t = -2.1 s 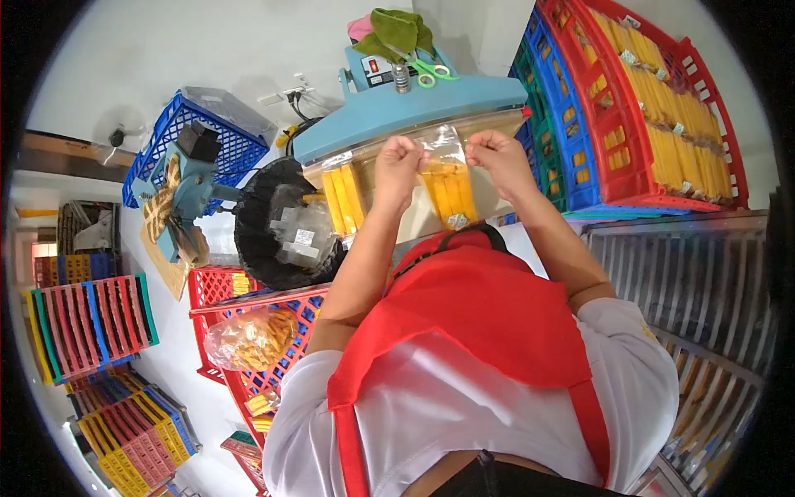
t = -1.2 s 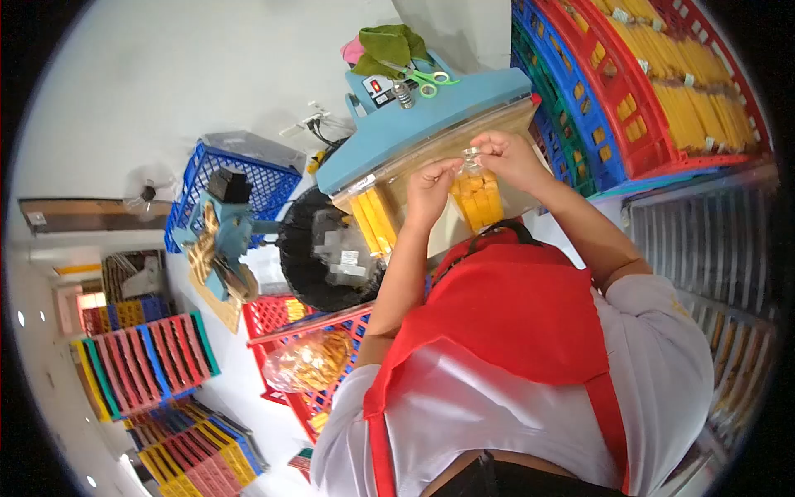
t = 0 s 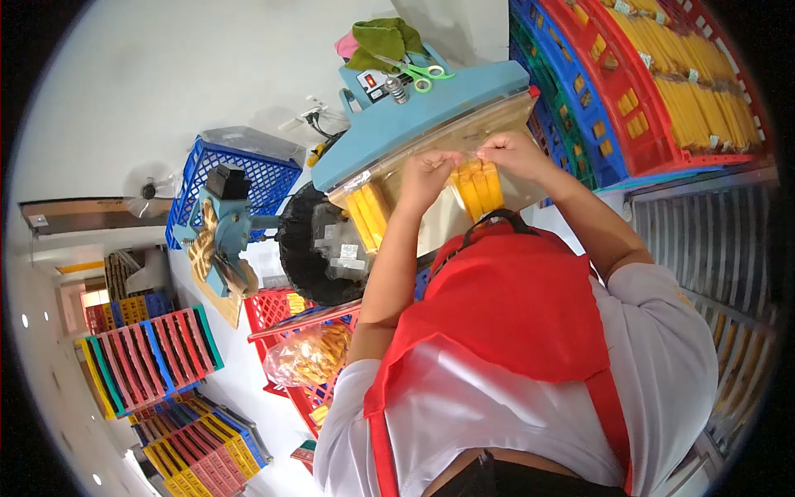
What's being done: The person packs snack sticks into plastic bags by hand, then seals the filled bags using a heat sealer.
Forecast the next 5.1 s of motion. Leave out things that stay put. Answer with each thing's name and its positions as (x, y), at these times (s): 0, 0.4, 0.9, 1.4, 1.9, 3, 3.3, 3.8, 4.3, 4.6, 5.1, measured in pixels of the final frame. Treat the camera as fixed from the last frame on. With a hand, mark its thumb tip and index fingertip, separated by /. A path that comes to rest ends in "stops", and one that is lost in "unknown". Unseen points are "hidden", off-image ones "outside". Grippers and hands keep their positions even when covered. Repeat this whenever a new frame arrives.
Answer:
clear bag of yellow snack sticks with label: (478, 189) (476, 184) (453, 172) (425, 184) (398, 198) stops
clear bag of yellow snack sticks: hidden hidden hidden hidden hidden (371, 334) (366, 332) (305, 287) (311, 213) (326, 176) (346, 162)
left hand: (455, 163)/(458, 156) (453, 164)/(446, 152) (425, 145)/(417, 142) (403, 208)/(386, 193) (409, 232)/(385, 210) (401, 333)/(387, 319) (366, 343)/(367, 341) (241, 330)/(237, 308) (272, 244)/(262, 197) (304, 189)/(301, 157) (315, 171)/(306, 145)
right hand: (480, 155)/(479, 161) (468, 139)/(469, 144) (446, 141)/(445, 142) (421, 162)/(423, 153) (396, 174)/(403, 161) (365, 227)/(358, 221) (374, 254)/(371, 253) (323, 257)/(321, 287) (350, 198)/(322, 205) (371, 179)/(355, 140) (382, 173)/(363, 122)

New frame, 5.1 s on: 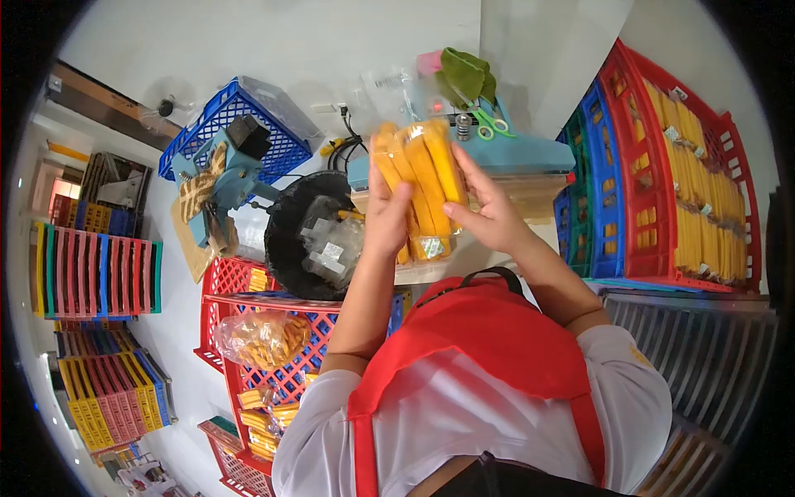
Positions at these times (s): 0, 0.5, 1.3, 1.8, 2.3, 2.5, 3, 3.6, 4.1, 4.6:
clear bag of yellow snack sticks: (420, 176) (499, 182) (518, 219) (524, 240) (520, 250) (524, 250) (527, 254) (527, 254) (523, 252) (520, 250)
left hand: (391, 171)/(382, 141) (491, 202)/(472, 158) (497, 211)/(497, 210) (499, 224)/(500, 222) (504, 219)/(502, 215) (512, 210)/(505, 199) (516, 220)/(521, 223) (515, 220)/(522, 215) (519, 219)/(525, 212) (520, 211)/(527, 203)
right hand: (450, 202)/(453, 149) (514, 201)/(528, 164) (529, 213)/(530, 207) (535, 228)/(534, 230) (531, 225)/(531, 224) (535, 221)/(538, 207) (539, 219)/(544, 196) (544, 217)/(547, 201) (549, 211)/(547, 202) (531, 219)/(527, 220)

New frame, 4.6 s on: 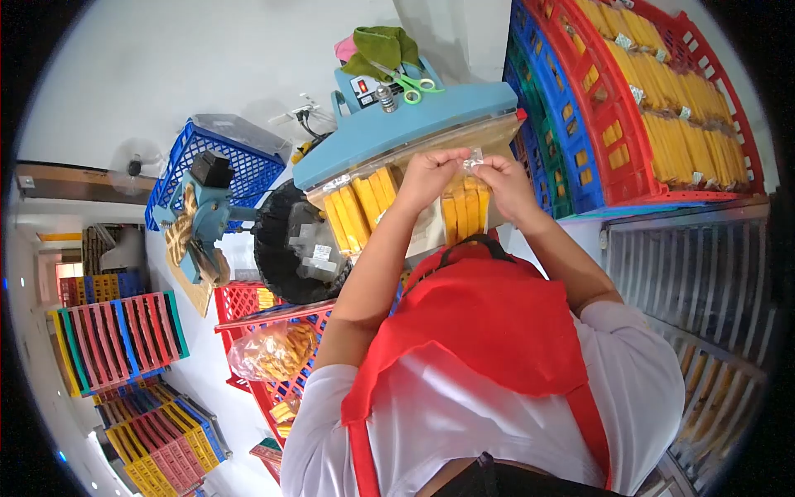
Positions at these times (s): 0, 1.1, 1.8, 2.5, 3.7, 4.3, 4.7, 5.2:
clear bag of yellow snack sticks: (465, 205) (470, 202) (466, 172) (426, 186) (423, 193) stops
clear bag of yellow snack sticks: hidden hidden hidden (342, 341) (349, 360) (273, 319) (249, 266) (241, 243)
left hand: (459, 164)/(466, 153) (456, 172)/(460, 165) (441, 144)/(432, 141) (426, 229)/(423, 197) (377, 359)/(367, 351) (224, 336)/(224, 311) (246, 259)/(220, 230) (257, 221)/(227, 197)
right hand: (474, 168)/(470, 171) (478, 164)/(472, 168) (464, 129)/(463, 133) (425, 157)/(421, 156) (384, 159)/(384, 145) (307, 263)/(305, 294) (315, 215)/(292, 234) (308, 201)/(294, 175)

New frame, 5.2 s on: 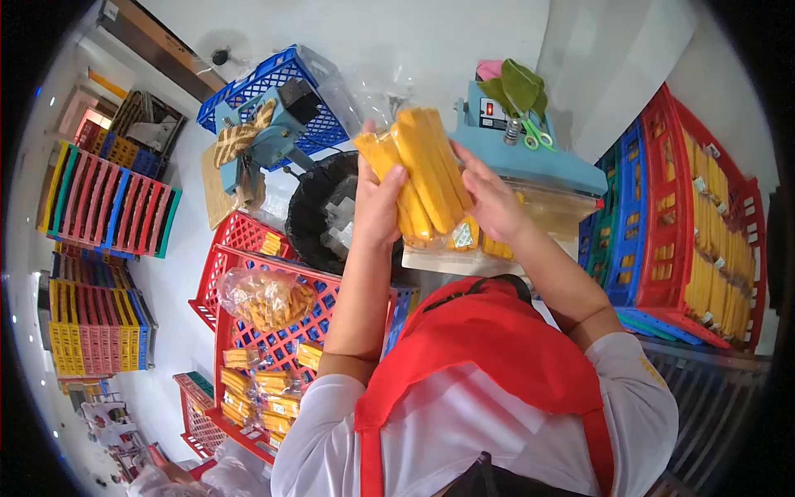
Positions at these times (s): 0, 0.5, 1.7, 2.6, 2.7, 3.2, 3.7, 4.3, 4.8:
clear bag of yellow snack sticks: (416, 171) (352, 171) (591, 201) (597, 242) (598, 246) (601, 261) (595, 264) (590, 271) (589, 276)
left hand: (404, 163)/(369, 125) (387, 204)/(324, 142) (569, 195)/(563, 151) (577, 224)/(577, 222) (578, 228)/(580, 225) (588, 241)/(588, 243) (590, 225)/(592, 228) (586, 240)/(597, 237) (594, 247)/(602, 235)
right hand: (460, 176)/(442, 147) (390, 199)/(392, 126) (594, 192)/(597, 169) (608, 230)/(605, 225) (604, 236)/(599, 232) (608, 253)/(607, 251) (609, 236)/(610, 237) (605, 245)/(608, 243) (596, 247)/(589, 242)

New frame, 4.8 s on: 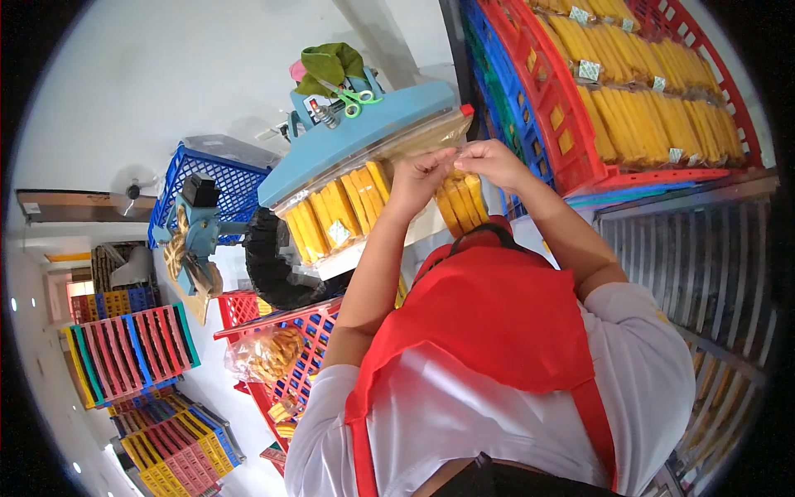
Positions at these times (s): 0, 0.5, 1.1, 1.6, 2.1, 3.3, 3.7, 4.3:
clear bag of yellow snack sticks: (461, 203) (465, 199) (463, 185) (445, 162) (410, 178) (399, 187) stops
clear bag of yellow snack sticks: (316, 374) (316, 374) (316, 374) (316, 374) hidden (315, 385) (332, 377) (256, 368)
left hand: (449, 170)/(453, 150) (448, 174)/(456, 161) (442, 156)/(435, 148) (422, 138)/(403, 137) (410, 221)/(405, 186) (341, 385)/(338, 393) (358, 375)/(364, 378) (253, 375)/(260, 362)
right hand: (456, 166)/(451, 165) (469, 160)/(461, 162) (453, 135)/(454, 140) (436, 147)/(438, 134) (408, 157)/(418, 141) (379, 129)/(383, 124) (289, 233)/(287, 227) (268, 329)/(270, 327)

